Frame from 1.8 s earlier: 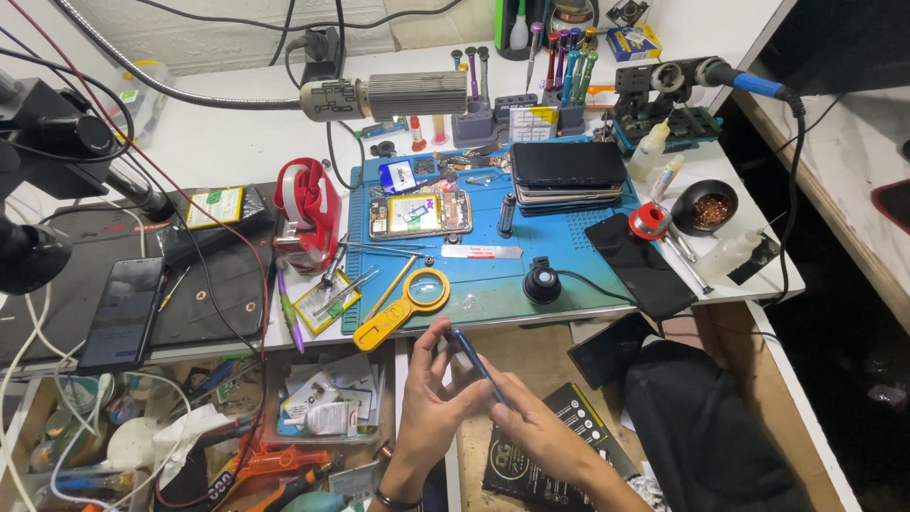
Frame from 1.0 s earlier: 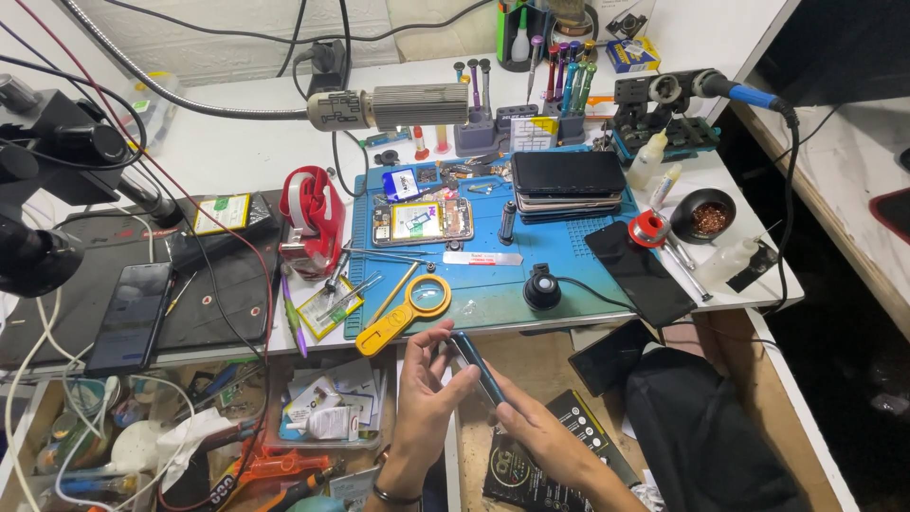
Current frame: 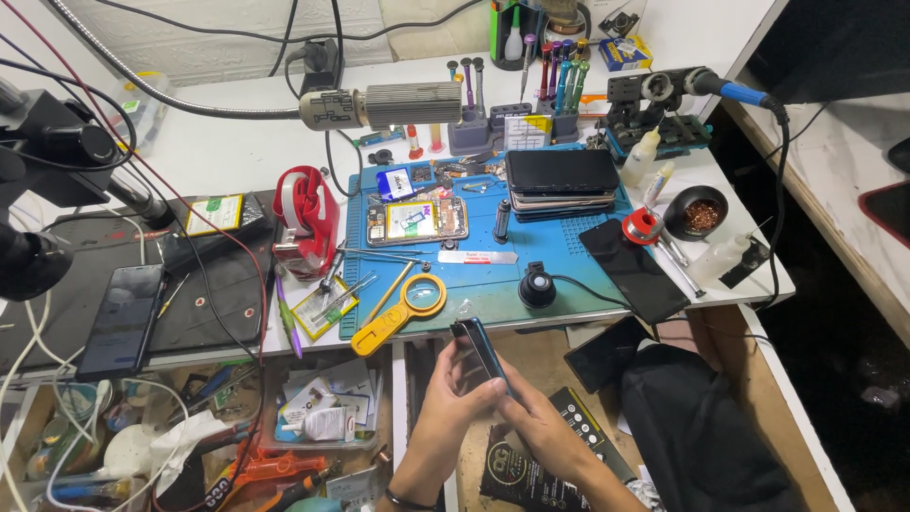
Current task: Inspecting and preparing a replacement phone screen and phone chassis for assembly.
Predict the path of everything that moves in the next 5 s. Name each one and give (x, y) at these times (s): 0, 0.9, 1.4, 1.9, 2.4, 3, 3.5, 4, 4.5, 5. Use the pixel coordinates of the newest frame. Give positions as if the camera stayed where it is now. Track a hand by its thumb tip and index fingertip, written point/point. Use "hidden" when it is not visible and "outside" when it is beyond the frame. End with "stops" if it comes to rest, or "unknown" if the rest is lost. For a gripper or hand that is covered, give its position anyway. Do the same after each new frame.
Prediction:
black replacement phone screen with printed film: (472, 361) (478, 402) (472, 423) (465, 405) (431, 377) (420, 366) (439, 379) (440, 370) (432, 366) (433, 362)
dark blue phone chassis: (488, 358) (503, 382) (506, 408) (498, 393) (461, 360) (454, 346) (469, 354) (471, 346) (464, 340) (465, 334)
left hand: (500, 381)/(476, 336) (471, 385)/(485, 379) (470, 402)/(481, 399) (459, 380)/(470, 377) (420, 354)/(432, 349) (404, 340)/(427, 330) (421, 352)/(442, 346) (423, 349)/(435, 339) (414, 345)/(421, 334) (417, 341)/(418, 330)
right hand: (494, 390)/(474, 348) (510, 382)/(475, 384) (506, 405)/(534, 432) (514, 383)/(499, 425) (501, 422)/(525, 450) (507, 420)/(497, 445) (503, 413)/(474, 418) (494, 414)/(528, 445) (490, 408)/(521, 447) (488, 420)/(508, 444)

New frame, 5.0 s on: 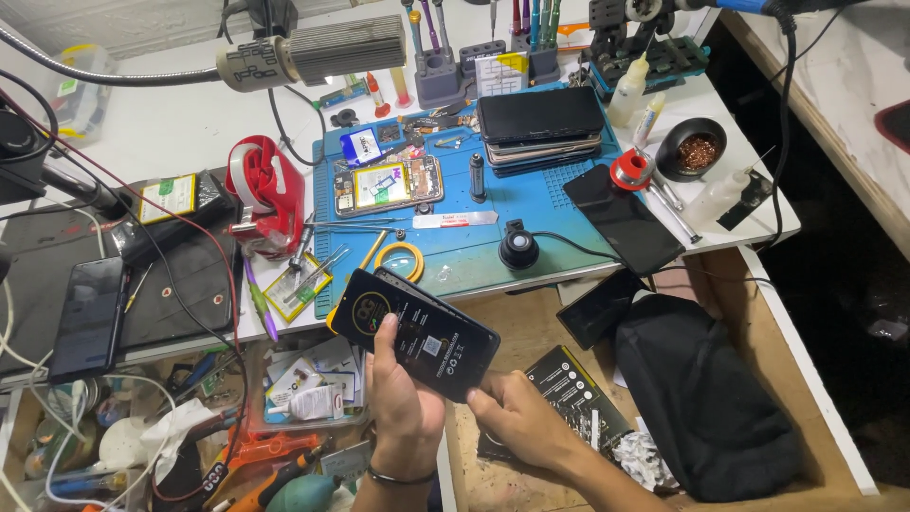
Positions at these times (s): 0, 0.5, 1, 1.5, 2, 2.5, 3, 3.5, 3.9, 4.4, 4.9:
black replacement phone screen with printed film: (408, 338) (472, 355) (527, 346) (559, 338) (552, 342) (553, 347) (536, 360) (529, 377) (522, 387) (513, 379) (483, 377)
dark blue phone chassis: (439, 307) (465, 316) (491, 324) (518, 333) (511, 338) (514, 346) (500, 354) (490, 373) (476, 387) (468, 381) (474, 356)
left hand: (388, 319)/(391, 306) (479, 327)/(489, 324) (522, 299)/(507, 341) (493, 408)/(472, 441) (499, 413)/(490, 447) (488, 387)/(461, 423) (489, 380)/(465, 417) (474, 341)/(451, 383) (441, 333)/(420, 374) (436, 318)/(432, 348) (475, 356)/(491, 353)
right hand: (469, 394)/(491, 417) (527, 335)/(488, 299) (563, 311)/(516, 308) (592, 307)/(529, 306) (582, 308)/(520, 298) (579, 311)/(522, 310) (562, 320)/(517, 328) (547, 329)/(509, 341) (539, 347)/(500, 356) (534, 340)/(493, 354) (511, 341)/(480, 345)

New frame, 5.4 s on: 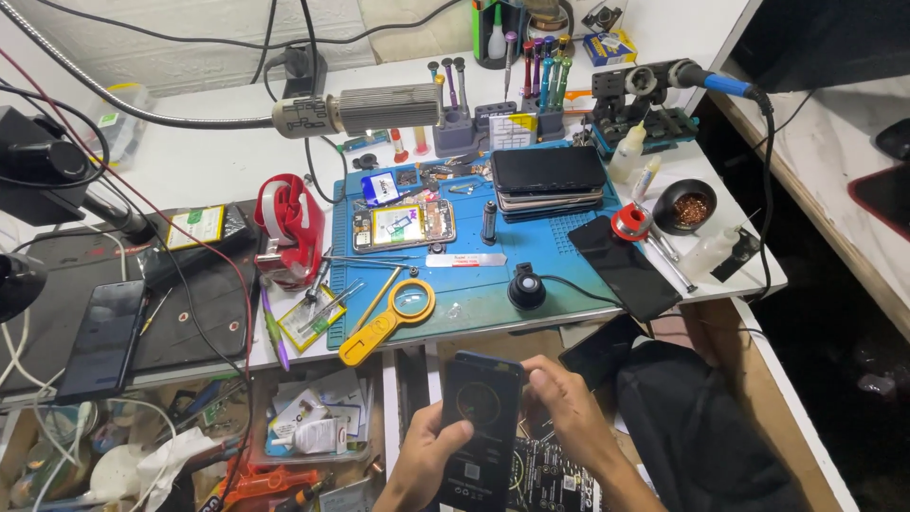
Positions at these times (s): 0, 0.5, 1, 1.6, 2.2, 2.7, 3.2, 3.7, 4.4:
black replacement phone screen with printed film: (479, 437) (491, 466) (480, 464) (511, 494) (509, 493) (447, 441) (469, 439) (468, 418) (437, 375)
dark blue phone chassis: (491, 366) (504, 416) (496, 407) (500, 446) (496, 448) (486, 437) (504, 427) (500, 403) (472, 362)
left hand: (472, 418)/(490, 418) (479, 471)/(479, 473) (473, 466)/(482, 468) (481, 511)/outside (483, 507)/(474, 511) (440, 414)/(453, 414) (460, 410)/(474, 408) (455, 396)/(465, 394) (422, 360)/(429, 350)
right hand: (530, 369)/(508, 386) (540, 422)/(559, 437) (526, 416)/(551, 435) (519, 439)/(547, 449) (514, 436)/(545, 447) (504, 418)/(487, 450) (504, 399)/(499, 437) (499, 405)/(527, 435) (496, 417)/(520, 441)

